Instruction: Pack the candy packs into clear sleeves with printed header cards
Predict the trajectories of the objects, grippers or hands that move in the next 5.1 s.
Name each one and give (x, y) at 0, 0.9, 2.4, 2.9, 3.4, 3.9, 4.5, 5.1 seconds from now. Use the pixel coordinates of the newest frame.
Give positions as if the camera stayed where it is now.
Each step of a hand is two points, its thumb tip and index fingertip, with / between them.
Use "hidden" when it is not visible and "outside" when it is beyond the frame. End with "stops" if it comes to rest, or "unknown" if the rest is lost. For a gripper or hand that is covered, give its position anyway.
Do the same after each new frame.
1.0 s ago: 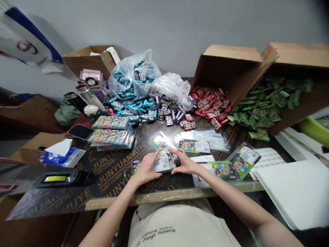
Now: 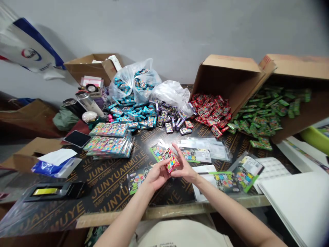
clear sleeve with printed card: (144, 178) (152, 175) (145, 178) (145, 178) (145, 178) (151, 176) (152, 172) (175, 181)
red candy pack: (172, 162) (176, 170) hidden hidden hidden hidden hidden hidden
green candy pack: hidden hidden (176, 161) (176, 174) (176, 168) (174, 168) (175, 166) hidden
left hand: (169, 159)/(174, 159) (159, 183)/(160, 158) (172, 158)/(170, 158) (177, 181)/(172, 174) (169, 174)/(167, 167) (161, 184)/(157, 156) (161, 181)/(156, 151) (162, 161)/(167, 161)
right hand: (173, 175)/(175, 145) (176, 184)/(173, 156) (178, 169)/(178, 164) (177, 169)/(178, 154) (176, 178)/(178, 157) (177, 180)/(177, 153) (178, 176)/(175, 152) (174, 152)/(178, 144)

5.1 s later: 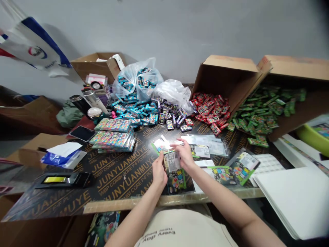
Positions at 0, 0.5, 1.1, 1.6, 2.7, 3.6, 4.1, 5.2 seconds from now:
clear sleeve with printed card: (175, 171) (176, 171) (180, 172) (175, 168) (180, 175) (161, 165) (175, 163) (171, 173)
left hand: (163, 153)/(168, 154) (171, 152)/(169, 152) (177, 157)/(178, 159) (168, 150)/(169, 149) (177, 157)/(176, 158) (167, 185)/(176, 169) (173, 153)/(173, 146) (169, 157)/(169, 157)
right hand: (175, 145)/(179, 138) (180, 150)/(178, 149) (186, 154)/(181, 154) (206, 159)/(205, 160) (176, 154)/(179, 153) (211, 162)/(211, 161) (211, 162)/(210, 162) (207, 151)/(207, 149)

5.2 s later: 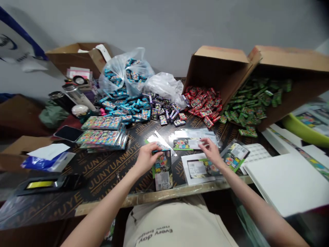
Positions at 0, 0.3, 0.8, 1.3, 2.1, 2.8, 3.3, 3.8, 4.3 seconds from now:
clear sleeve with printed card: (162, 169) (162, 171) (157, 171) (155, 174) (94, 137) stops
clear sleeve with printed card: (187, 144) (187, 144) (187, 144) (187, 144) (187, 144) (151, 155) (157, 160) (157, 169) (160, 164)
left hand: (162, 152)/(162, 153) (162, 154)/(161, 154) (157, 155)/(160, 155) (159, 157)/(156, 157) (111, 143)/(114, 136) (153, 148)/(160, 142) (161, 170)/(164, 156) (161, 165)/(166, 158) (158, 156)/(159, 162)
right hand: (200, 145)/(200, 142) (165, 149)/(165, 140) (162, 145)/(164, 145) (154, 152)/(161, 154) (192, 151)/(186, 136) (155, 167)/(151, 154) (163, 155)/(165, 140) (167, 167)/(159, 145) (164, 148)/(161, 145)

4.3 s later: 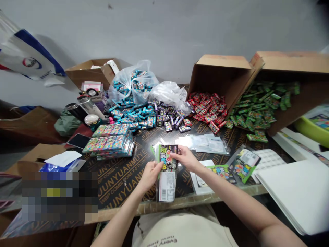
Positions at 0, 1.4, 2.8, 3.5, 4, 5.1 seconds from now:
clear sleeve with printed card: (168, 172) (168, 159) (177, 177) (176, 178) (175, 175) (148, 169)
left hand: (165, 163)/(167, 169) (163, 164)/(162, 164) (172, 164)/(173, 161) (171, 163)/(170, 160) (171, 164)/(172, 164) (136, 168)/(135, 166)
right hand: (171, 155)/(169, 151) (172, 172)/(169, 163) (181, 157)/(178, 157) (178, 161)/(177, 160) (184, 162)/(179, 159) (150, 125)/(147, 121)

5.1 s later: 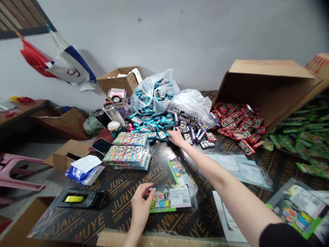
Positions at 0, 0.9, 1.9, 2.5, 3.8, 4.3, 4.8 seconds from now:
clear sleeve with printed card: (170, 198) (171, 203) (170, 199) (166, 202) (174, 196) (173, 208) (179, 207)
blue candy pack: (170, 135) (201, 186) hidden hidden hidden hidden hidden
purple candy pack: (188, 139) (188, 139) (189, 139) (195, 186) hidden hidden hidden
red candy pack: (247, 148) (247, 148) (247, 148) (247, 148) (249, 146) (200, 187) (202, 193)
left hand: (154, 190)/(153, 187) (183, 214)/(183, 183) (183, 212)/(182, 183) (193, 186)/(192, 178) (188, 201)/(185, 178) (202, 188)/(202, 192) (183, 214)/(184, 182)
right hand: (170, 137)/(167, 132) (205, 198)/(200, 175) (187, 143)/(190, 134) (201, 202)/(195, 172) (256, 148)/(253, 143) (207, 205)/(204, 173) (206, 208)/(201, 183)

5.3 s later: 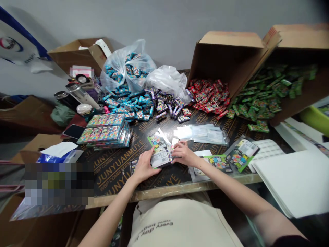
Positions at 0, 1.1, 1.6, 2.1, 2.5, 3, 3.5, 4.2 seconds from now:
clear sleeve with printed card: (151, 161) (151, 159) (160, 154) (157, 160) (154, 161) (146, 166) (146, 166) (150, 160)
green candy pack: hidden hidden hidden (229, 122) (211, 122) (171, 151) (171, 159) (175, 163)
left hand: (159, 168)/(155, 146) (158, 167)/(156, 143) (166, 158)/(162, 139) (160, 163)/(159, 147) (167, 162)/(163, 146) (169, 152)/(168, 154) (174, 158)/(175, 153) (161, 169)/(158, 143)
right hand: (172, 163)/(171, 158) (177, 163)/(170, 145) (204, 130)/(208, 120) (226, 125)/(231, 117) (212, 123)/(212, 122) (175, 165)/(175, 137) (171, 171)/(168, 145) (181, 175)/(174, 146)

